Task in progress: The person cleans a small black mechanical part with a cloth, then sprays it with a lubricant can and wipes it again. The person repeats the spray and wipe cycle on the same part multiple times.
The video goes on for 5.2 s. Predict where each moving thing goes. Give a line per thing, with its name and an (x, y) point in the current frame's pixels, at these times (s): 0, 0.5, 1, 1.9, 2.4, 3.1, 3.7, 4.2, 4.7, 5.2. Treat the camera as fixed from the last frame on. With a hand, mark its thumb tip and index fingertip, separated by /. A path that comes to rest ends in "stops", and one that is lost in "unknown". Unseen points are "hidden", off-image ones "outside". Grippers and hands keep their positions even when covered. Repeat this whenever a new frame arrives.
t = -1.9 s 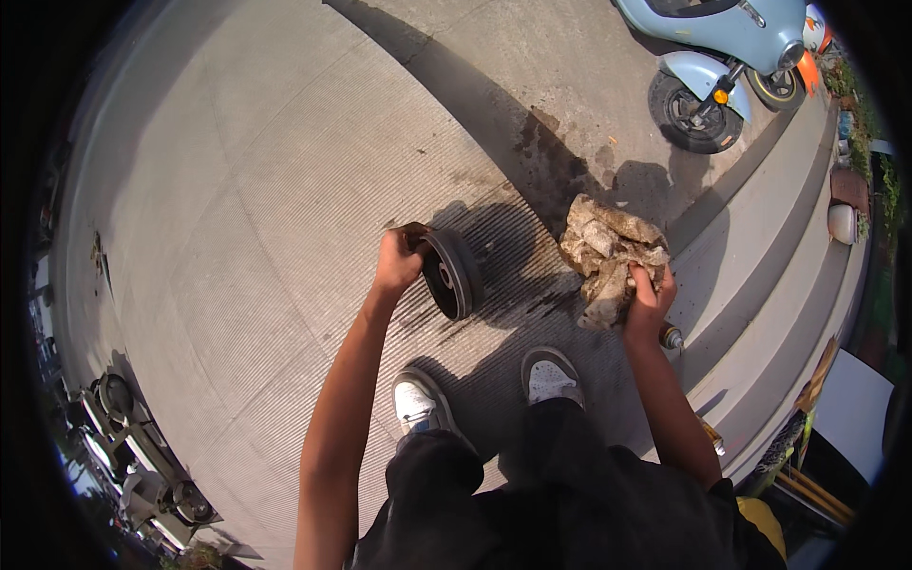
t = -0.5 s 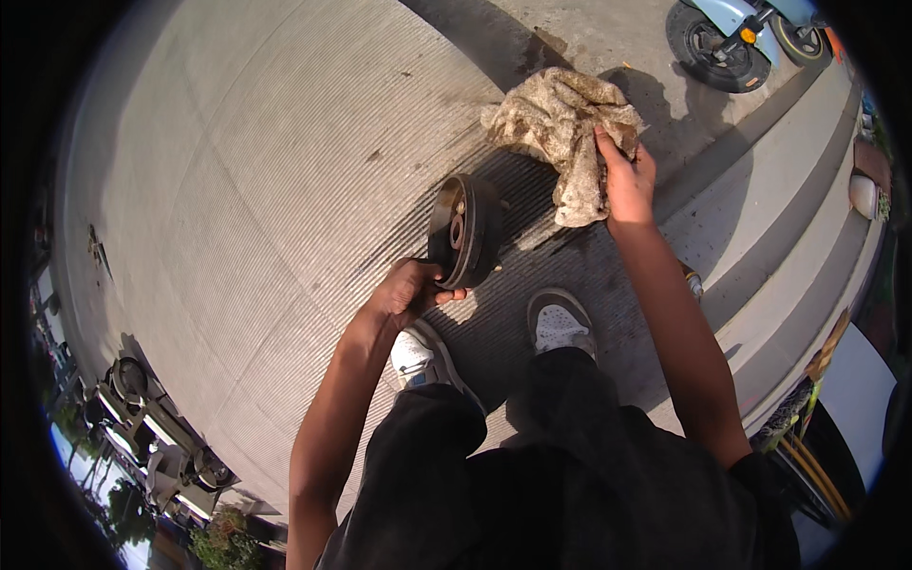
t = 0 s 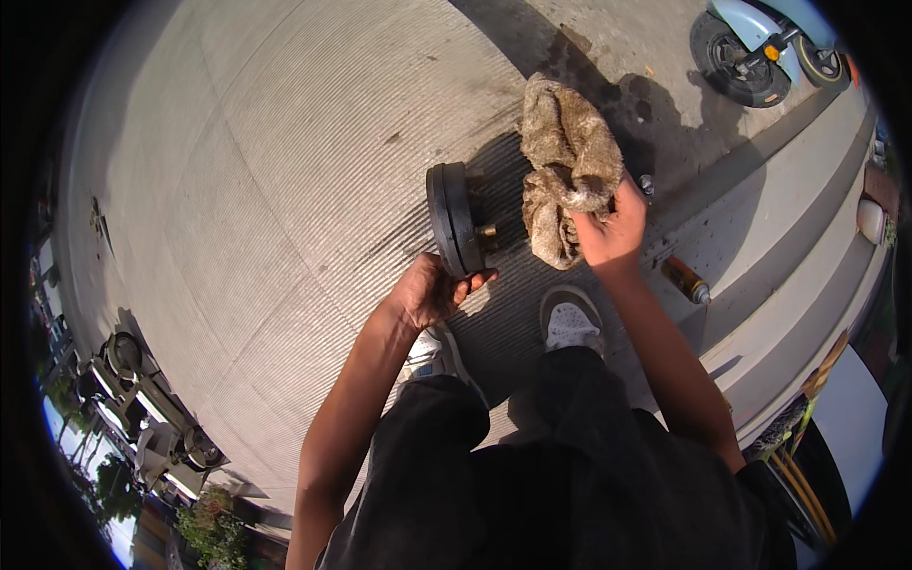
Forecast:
black brake drum with four studs: (457, 219) (424, 246) (424, 231) (417, 245) (449, 225) (434, 235) (423, 240) (432, 278) (438, 283) (383, 246)
dirty beige rag: (567, 168) (430, 226) (549, 147) (462, 221) (488, 220) (510, 218) (504, 182) stops
left hand: (457, 259)/(484, 255) (458, 245)/(474, 257) (444, 254)/(454, 259) (454, 258)/(458, 263) (418, 229)/(438, 234) (455, 271)/(440, 272) (373, 209)/(409, 244) (287, 249)/(386, 226) (295, 245)/(389, 229) (327, 215)/(370, 213)
right hand: (555, 196)/(563, 167) (450, 217)/(418, 196) (563, 155)/(533, 117) (474, 243)/(445, 209) (485, 234)/(479, 193) (533, 280)/(498, 251) (478, 206)/(472, 180) (500, 256)/(493, 258) (508, 266)/(498, 254) (519, 207)/(535, 179)

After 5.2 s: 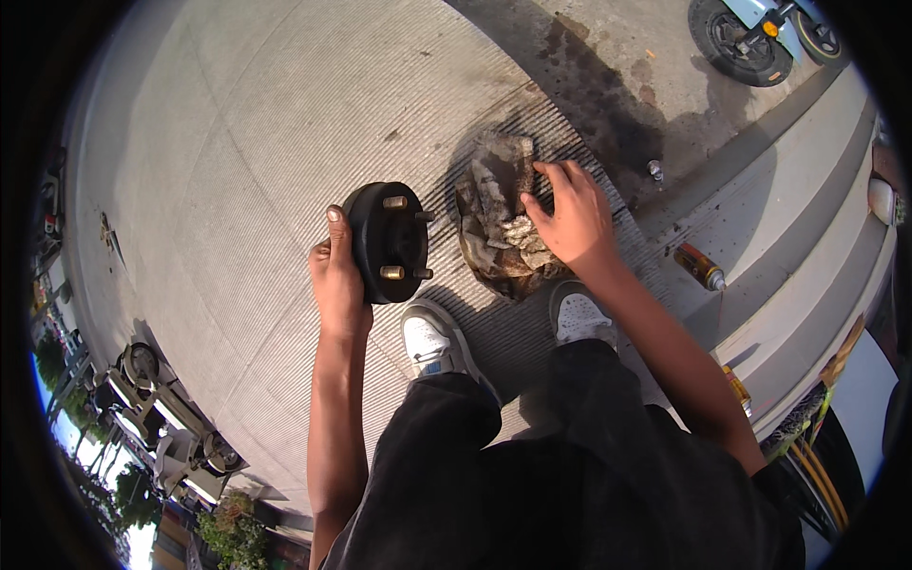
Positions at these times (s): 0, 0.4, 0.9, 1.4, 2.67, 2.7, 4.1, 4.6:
black brake drum with four studs: (386, 242) (384, 244) (382, 248) (382, 245) (395, 243) (395, 243) (420, 286) (464, 237)
dirty beige rag: (504, 217) (501, 232) (532, 242) (533, 244) (513, 249) (513, 249) (540, 169) (564, 143)
left hand: (327, 214)/(372, 211) (323, 228)/(362, 210) (327, 235)/(363, 218) (329, 234)/(363, 217) (345, 219)/(376, 219) (346, 218)/(378, 219) (299, 231)/(339, 272) (257, 199)/(365, 118)
right hand: (524, 197)/(539, 167) (483, 192)/(478, 172) (435, 265)/(417, 254) (426, 251)/(407, 233) (425, 232)/(415, 217) (427, 232)/(419, 217) (449, 328)/(465, 254) (497, 290)/(495, 224)

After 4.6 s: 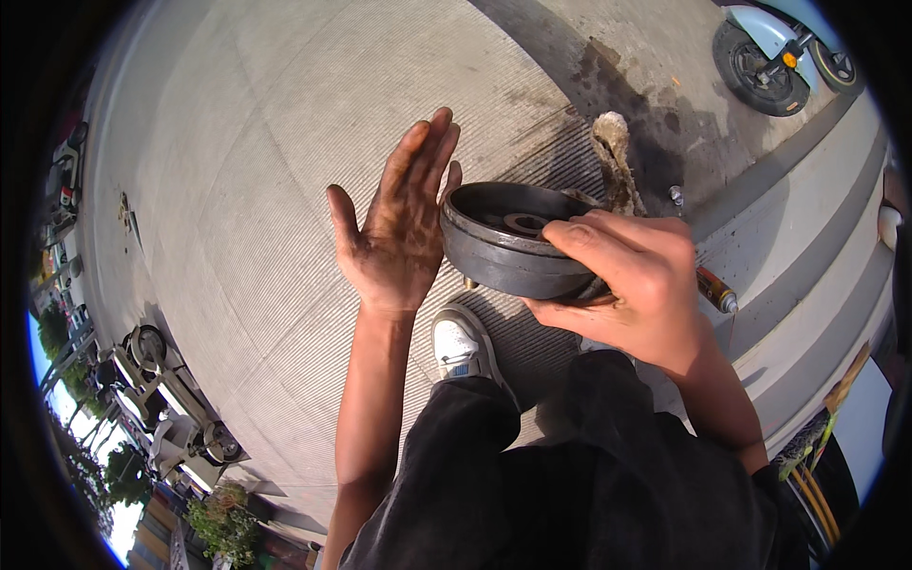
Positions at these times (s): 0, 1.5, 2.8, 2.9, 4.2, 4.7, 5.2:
black brake drum with four studs: (522, 242) (491, 224) (442, 202) (446, 205) (584, 216) (534, 203) (542, 194)
dirty beige rag: (613, 168) (553, 233) (554, 245) (545, 260) stops
left hand: (323, 188)/(430, 126) (480, 250)/(457, 199) (387, 207)/(418, 189) (388, 208)/(421, 189) (548, 241)/(567, 227) (510, 225)/(529, 210) (510, 213)/(520, 200)
right hand: (545, 292)/(552, 233) (565, 281)/(562, 273) (557, 301)/(562, 245) (557, 294)/(569, 232) (611, 279)/(609, 264) (695, 295)/(700, 303) (718, 282)/(719, 302)

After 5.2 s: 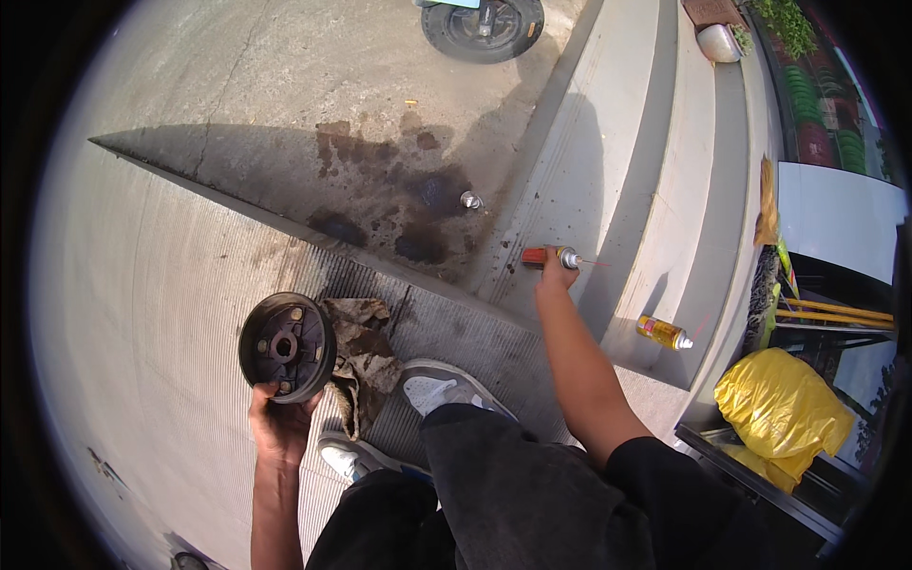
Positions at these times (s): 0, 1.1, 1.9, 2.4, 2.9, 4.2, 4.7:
black brake drum with four studs: (286, 346) (371, 292) (359, 281) (345, 266) (338, 245) (335, 235) (336, 221)
yellow spray can with red straw: (664, 333) (657, 315) (546, 343) (485, 343) (504, 349) (484, 287) (484, 289)
left hand: (267, 385)/(282, 357) (342, 312)/(355, 284) (336, 303)/(338, 296) (328, 280)/(339, 286) (324, 254)/(332, 261) (328, 222)/(331, 238) (329, 200)/(330, 218)
right hand: (542, 244)/(561, 256) (645, 303)/(653, 323) (473, 344)/(492, 256) (424, 345)/(423, 262) (428, 330)/(435, 242) (405, 261)/(428, 193) (406, 245)/(433, 185)

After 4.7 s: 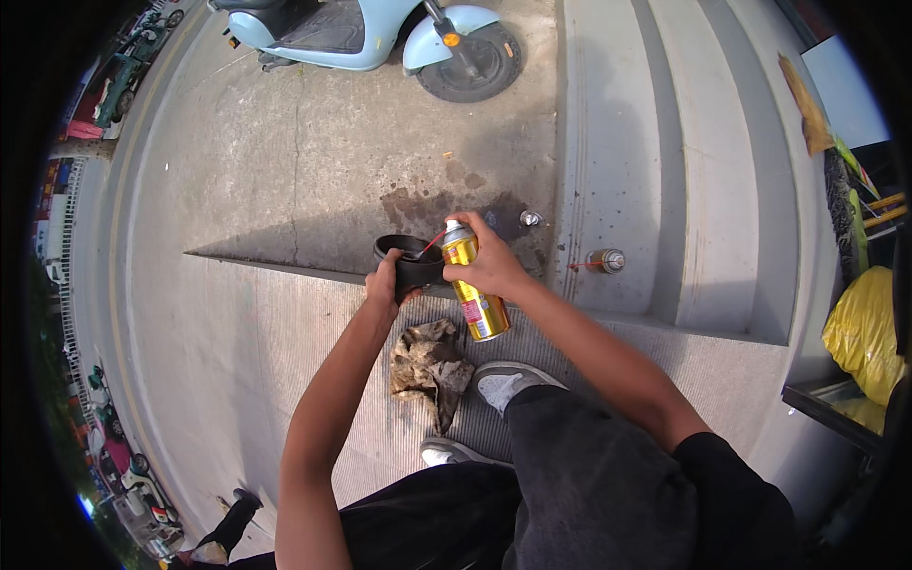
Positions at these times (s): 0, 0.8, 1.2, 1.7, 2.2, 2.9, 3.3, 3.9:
black brake drum with four studs: (409, 262) (407, 256) (407, 253) (403, 260) (401, 250) (391, 240) (427, 219) (372, 129)
yellow spray can with red straw: (473, 281) (472, 267) (475, 280) (461, 274) (583, 266) (739, 296) (746, 293) (746, 293)
left hand: (397, 248)/(406, 261) (396, 243)/(409, 253) (396, 244)/(403, 260) (394, 248)/(410, 257) (386, 245)/(395, 254) (375, 240)/(378, 248) (404, 223)/(400, 227) (338, 179)/(329, 121)
right hand: (441, 266)/(454, 216) (440, 257)/(456, 207) (444, 268)/(460, 221) (432, 265)/(448, 213) (553, 258)/(586, 212) (733, 289)/(753, 323) (475, 208)/(473, 189) (427, 106)/(419, 85)

